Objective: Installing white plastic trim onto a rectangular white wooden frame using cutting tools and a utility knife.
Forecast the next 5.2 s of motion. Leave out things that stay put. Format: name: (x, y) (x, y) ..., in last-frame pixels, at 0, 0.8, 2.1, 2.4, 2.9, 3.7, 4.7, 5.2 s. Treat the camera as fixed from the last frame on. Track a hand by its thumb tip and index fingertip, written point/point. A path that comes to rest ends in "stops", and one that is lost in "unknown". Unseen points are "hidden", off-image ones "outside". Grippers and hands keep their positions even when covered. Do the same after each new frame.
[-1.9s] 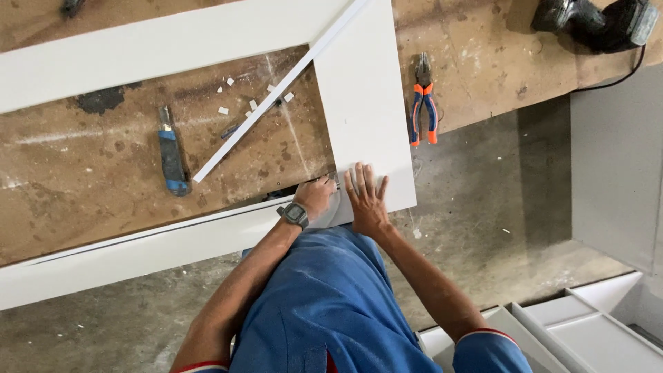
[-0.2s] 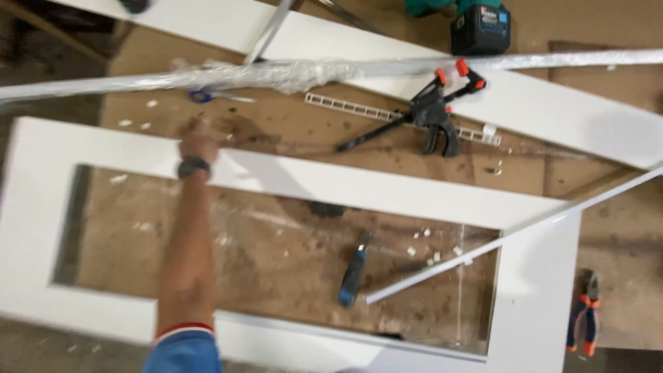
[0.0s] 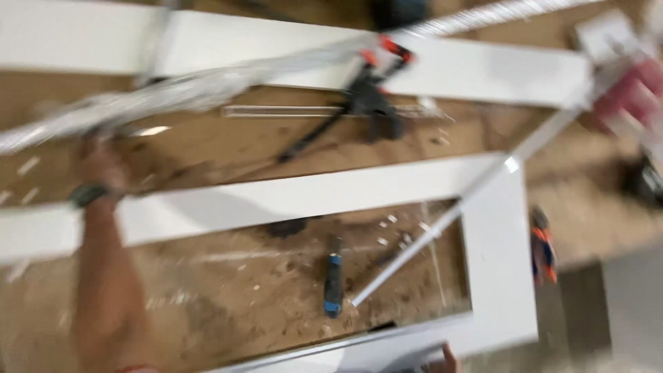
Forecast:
blue-handled scissors: hidden hidden (517, 368) (499, 361) (512, 361) (523, 362) (517, 364) (517, 364)
long white plastic trim strip: (295, 353) (295, 353) (356, 371) outside (393, 372) (379, 368) (364, 364) (366, 365)
left hand: (105, 168)/(101, 152) (227, 220)/(236, 213) (475, 332)/(471, 322) (494, 334)/(490, 328) (499, 334)/(499, 336) (501, 332)/(499, 333) (489, 332)/(489, 333) (492, 332)/(489, 332)
right hand: (448, 344)/(442, 337) (426, 338)/(428, 336) outside/(508, 371) outside/(500, 358) outside/(500, 361) outside/(512, 362) outside/(504, 363) outside/(503, 363)

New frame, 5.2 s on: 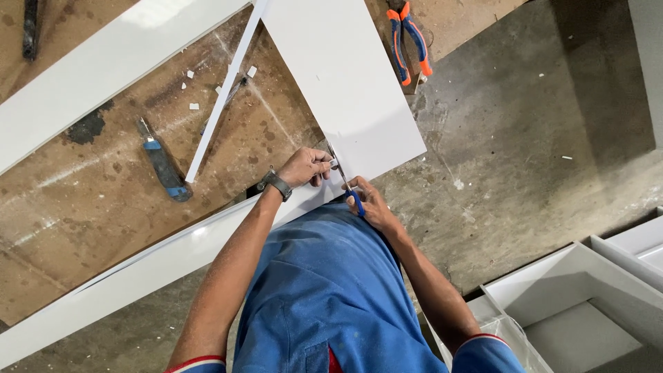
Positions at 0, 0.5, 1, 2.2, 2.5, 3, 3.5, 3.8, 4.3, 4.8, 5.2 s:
blue-handled scissors: (348, 188) (347, 187) (348, 187) (363, 174) (376, 125) (358, 81) (349, 71) (350, 74) (349, 67) (349, 66) (336, 82)
long white plastic trim strip: (207, 224) (205, 225) (206, 224) (201, 225) (199, 222) (191, 225) (184, 221) (190, 218) (206, 209) stops
left hand: (330, 164)/(333, 164) (329, 163)/(333, 164) (330, 164)/(334, 166) (328, 167)/(331, 164) (324, 160)/(323, 153) (325, 162)/(330, 157) (333, 159)/(334, 155) (334, 157)/(333, 159) (337, 149)/(339, 146) stops
right hand: (348, 198)/(345, 190) (345, 198)/(344, 189) (343, 198)/(343, 189) (353, 189)/(360, 176) (362, 142)/(383, 125) (347, 104)/(375, 80) (345, 99)/(370, 72) (347, 106)/(372, 72) (352, 102)/(368, 64) (363, 103)/(370, 61) (358, 153)/(352, 141)

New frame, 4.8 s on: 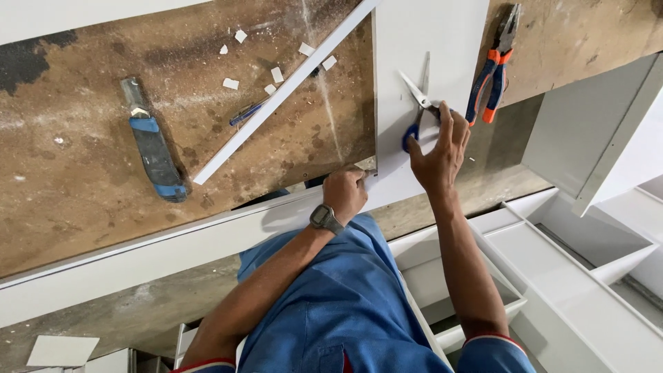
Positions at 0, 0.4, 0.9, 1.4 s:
blue-handled scissors: (425, 106) (404, 118) stops
long white plastic trim strip: (186, 230) (185, 233) (164, 238) (152, 207)
left hand: (361, 178)/(367, 175) (366, 183)/(369, 177) (311, 198)/(307, 187) (116, 284)/(82, 292)
right hand: (411, 139)/(443, 105) (385, 186)/(383, 173) (345, 185)/(346, 178) (326, 171)/(330, 164)

